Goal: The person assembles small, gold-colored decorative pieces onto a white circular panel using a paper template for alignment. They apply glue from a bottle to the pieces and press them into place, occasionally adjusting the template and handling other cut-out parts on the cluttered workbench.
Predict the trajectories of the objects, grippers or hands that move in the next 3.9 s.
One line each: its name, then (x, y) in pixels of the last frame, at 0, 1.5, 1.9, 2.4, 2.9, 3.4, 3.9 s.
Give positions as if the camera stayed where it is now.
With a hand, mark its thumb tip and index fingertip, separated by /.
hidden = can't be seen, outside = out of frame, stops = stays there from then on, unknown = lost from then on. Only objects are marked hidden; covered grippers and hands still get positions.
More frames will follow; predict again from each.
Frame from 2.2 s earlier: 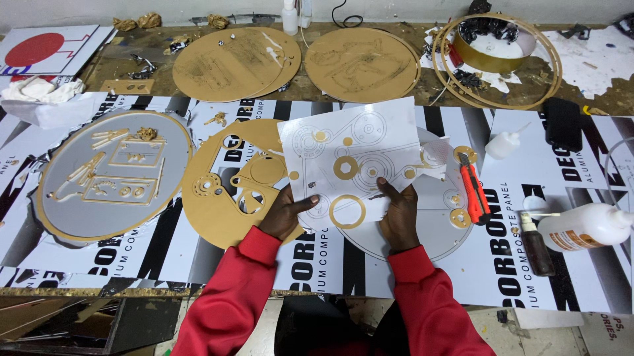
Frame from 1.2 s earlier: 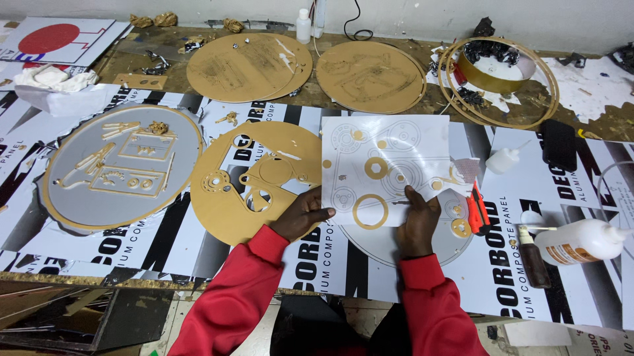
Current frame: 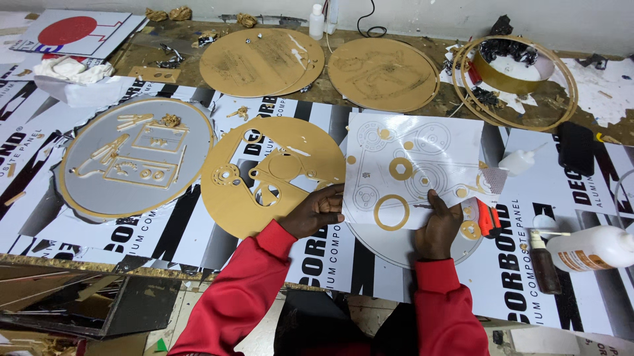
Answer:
white paper template with gold rings: (413, 170) (431, 172) (429, 173) (427, 175) stops
gold belt-and-gear cutout: (267, 172) (268, 171) (260, 155) (259, 154) (257, 144) (262, 135) (263, 138)
left hand: (345, 218)/(357, 185) (293, 182)/(271, 150) (296, 173)/(274, 135) (268, 159)/(271, 146) (270, 151)/(275, 137) (280, 145)/(290, 134) (281, 145)/(287, 133)
right hand: (432, 188)/(443, 176) (449, 195)/(458, 186) (444, 197)/(455, 186) stops

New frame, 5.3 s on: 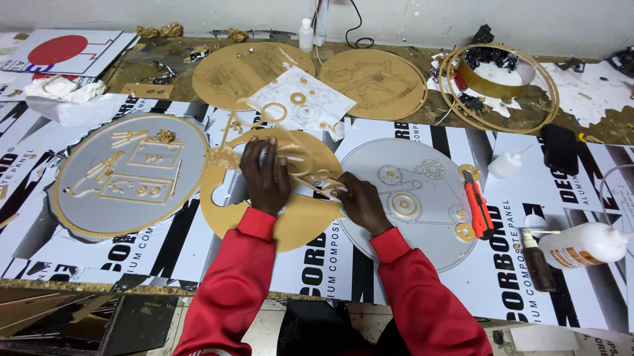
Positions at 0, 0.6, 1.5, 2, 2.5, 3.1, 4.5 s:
gold belt-and-gear cutout: (262, 143) (321, 104) (336, 98) (345, 110) (351, 106) (350, 105) (311, 143)
small round gold piece: hidden (358, 192) (379, 170) (380, 175) (382, 178) (385, 174) (396, 175)
white paper scrap: hidden (356, 194) (379, 174) (378, 178) (381, 176) (390, 174) (407, 176)
left hand: (282, 159)/(274, 140) (339, 200)/(337, 188) (369, 164)/(374, 157) (372, 167)/(376, 160) (377, 168)/(382, 161) (374, 170)/(382, 161) (338, 154)/(327, 164)
right hand: (336, 191)/(336, 187) (356, 188)/(356, 185) (391, 181)/(402, 159) (385, 184)/(383, 183) (392, 181)/(389, 182) (408, 178)/(404, 177) (410, 176)/(406, 170)

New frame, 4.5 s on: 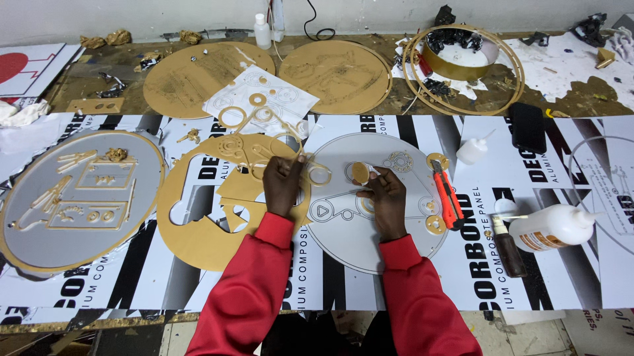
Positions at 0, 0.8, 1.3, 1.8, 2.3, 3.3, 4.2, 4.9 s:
small round gold piece: (359, 173) (341, 184) (343, 183) (351, 179) (349, 181) (344, 186) (322, 171) (319, 172)
white paper scrap: (371, 173) (338, 180) (339, 181) (355, 171) (354, 173) (345, 182) (336, 165) (323, 168)
left hand: (298, 156)/(289, 168) (347, 187)/(344, 171) (339, 186)/(341, 169) (339, 186)/(342, 172) (302, 176)/(307, 169) (340, 190)/(340, 178) (318, 167)/(320, 160) (318, 166)/(319, 165)
right hand: (373, 173)/(369, 166) (351, 183)/(343, 181) (352, 181)/(345, 179) (366, 175)/(362, 173) (363, 177)/(357, 176) (352, 183)/(348, 179) (345, 174)/(338, 167) (324, 167)/(322, 170)

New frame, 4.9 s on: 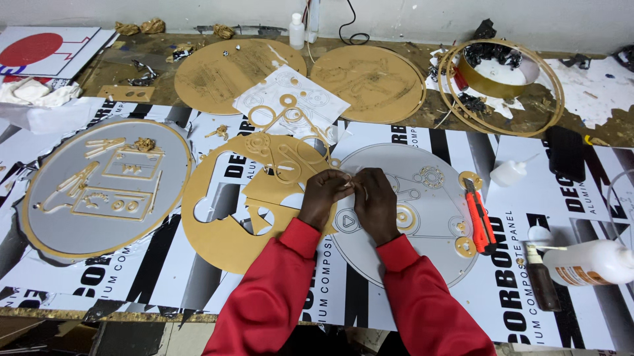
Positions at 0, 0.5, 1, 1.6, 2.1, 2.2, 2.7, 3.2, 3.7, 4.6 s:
small round gold piece: (349, 183) (346, 178) (348, 177) (344, 175) (340, 171) (340, 170) (342, 172) (344, 172) (343, 171) (333, 162)
white paper scrap: (353, 180) (356, 175) (367, 167) (369, 132) stops
left hand: (347, 176)/(348, 176) (338, 171)/(341, 170) (345, 176)/(345, 169) (347, 174)/(348, 168) (340, 169)/(340, 164) (339, 170)/(340, 164) (343, 171)/(342, 165) (344, 172)/(344, 167) (345, 171)/(345, 165) (334, 163)/(331, 154)
right hand: (356, 179)/(354, 182) (364, 180)/(356, 182) (381, 172)/(372, 165) (370, 132)/(372, 130) (374, 131)/(374, 134) (371, 134)/(374, 135) (373, 135)/(375, 133) (372, 122)/(371, 121) (375, 126)/(373, 127) (349, 163)/(346, 159)

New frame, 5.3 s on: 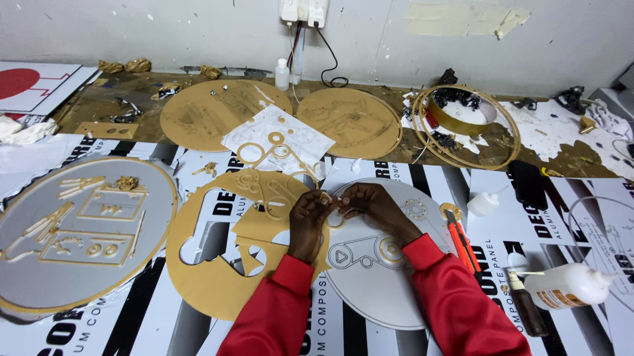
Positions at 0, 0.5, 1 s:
right hand: (343, 201)/(341, 197) (364, 166)/(360, 165) (363, 167)/(363, 167)

